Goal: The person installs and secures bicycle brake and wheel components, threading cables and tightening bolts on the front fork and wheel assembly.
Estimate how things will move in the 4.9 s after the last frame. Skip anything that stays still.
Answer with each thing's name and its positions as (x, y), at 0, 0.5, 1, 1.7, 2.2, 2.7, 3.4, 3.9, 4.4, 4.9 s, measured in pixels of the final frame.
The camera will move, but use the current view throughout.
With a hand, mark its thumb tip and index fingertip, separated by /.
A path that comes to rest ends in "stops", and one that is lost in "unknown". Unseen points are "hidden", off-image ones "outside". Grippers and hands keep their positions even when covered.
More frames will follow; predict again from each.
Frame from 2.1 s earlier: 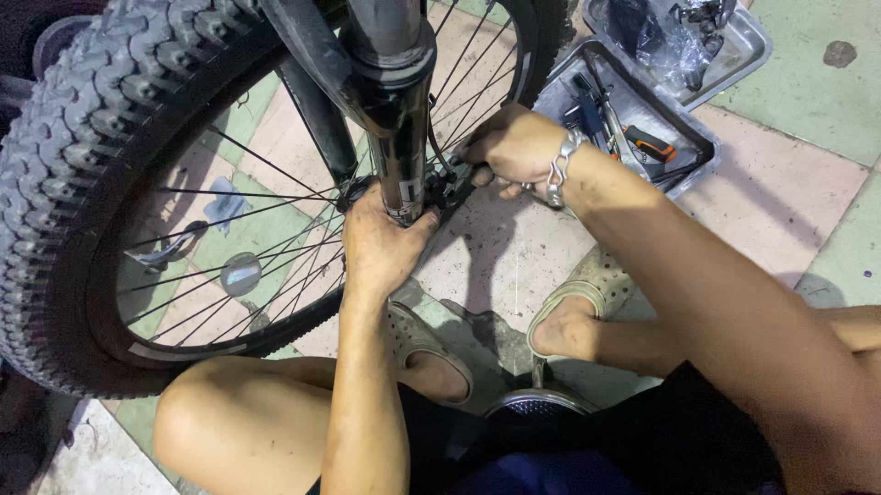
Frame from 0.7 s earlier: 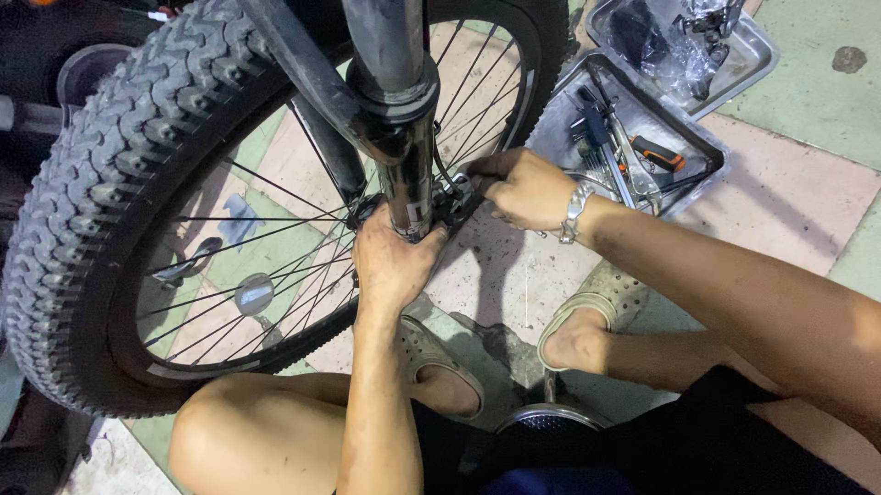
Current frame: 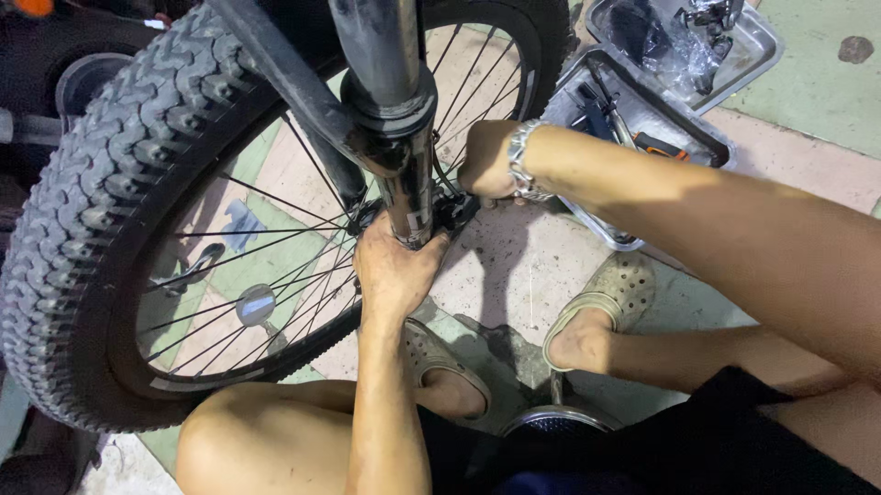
silver L-shaped hex key: (501, 201) (489, 191) (476, 181) (472, 189) (462, 201) (452, 212) (469, 238) (467, 217) (488, 267) (500, 263)
bicycle with black suspension fork and knobby front wheel: (396, 176) (394, 181) (392, 174) (385, 174) (384, 174) (346, 179) (342, 188) (356, 192) (362, 193) (368, 193)
left hand: (444, 239)/(425, 224) (444, 239)/(426, 222) (444, 236)/(425, 222) (440, 229)/(418, 216) (440, 230)/(423, 217) (419, 229)/(408, 202) (416, 246)/(410, 215) (416, 250)/(409, 224) (419, 248)/(414, 217) (424, 251)/(418, 224)
right hand: (460, 180)/(480, 185) (458, 139)/(475, 154) (473, 179)/(467, 179) (486, 200)/(463, 177) (455, 158)/(467, 170) (457, 204)/(466, 203) (457, 215)/(473, 216) (474, 219)/(463, 217) (460, 216)/(457, 215) (464, 210)/(461, 210)

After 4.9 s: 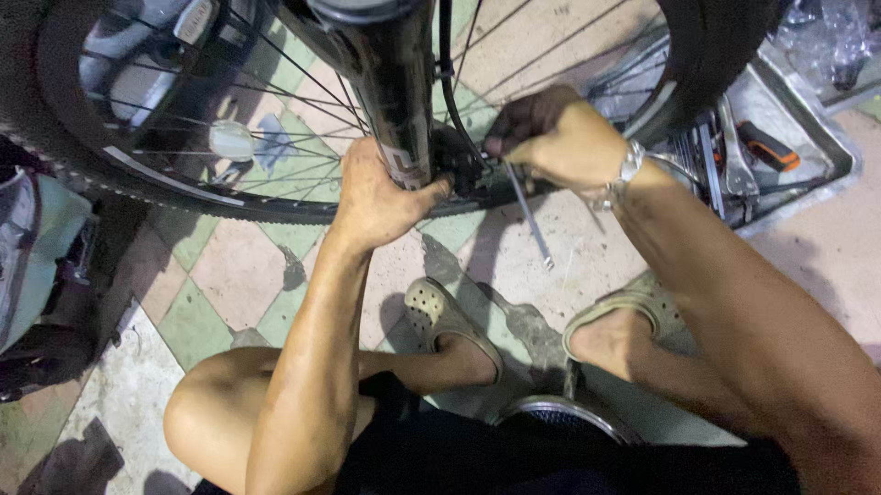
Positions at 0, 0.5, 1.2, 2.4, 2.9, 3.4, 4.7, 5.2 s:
silver L-shaped hex key: (527, 214) (501, 227) (501, 174) (496, 168) (492, 178) (481, 169) stops
bicycle with black suspension fork and knobby front wheel: (392, 110) (381, 119) (406, 123) (406, 92) (388, 113) (370, 113) (372, 108) (360, 111)
left hand: (446, 187)/(444, 155) (440, 190)/(433, 158) (449, 187)/(434, 169) (441, 172)/(425, 158) (440, 184)/(427, 164) (431, 191)/(427, 162) (431, 189)/(433, 155) (426, 195)/(430, 162)
right hand: (498, 148)/(495, 147) (490, 164)/(488, 161) (505, 166)/(511, 175) (496, 167)/(512, 193) (490, 184)/(497, 175) (497, 194)/(493, 155) (489, 170)/(494, 151) (497, 187)/(487, 156)

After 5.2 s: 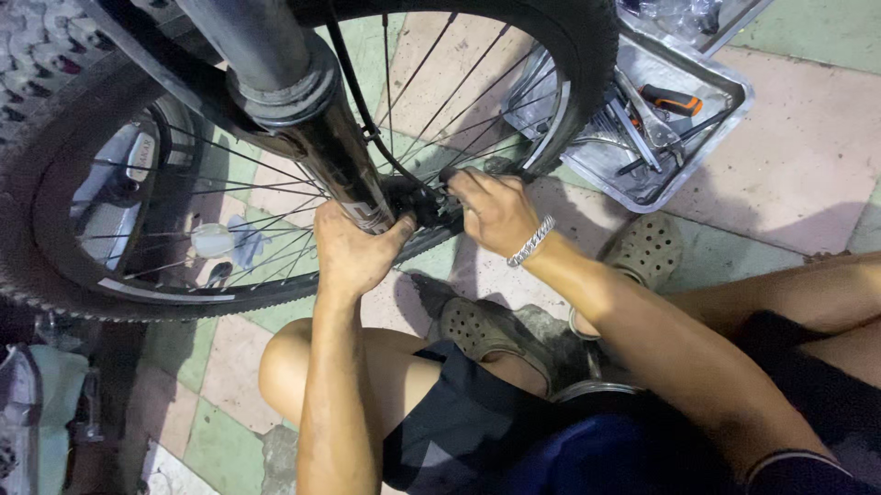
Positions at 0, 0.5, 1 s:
right hand: (471, 203)/(454, 179) (481, 196)/(468, 182) (450, 175)/(466, 191)

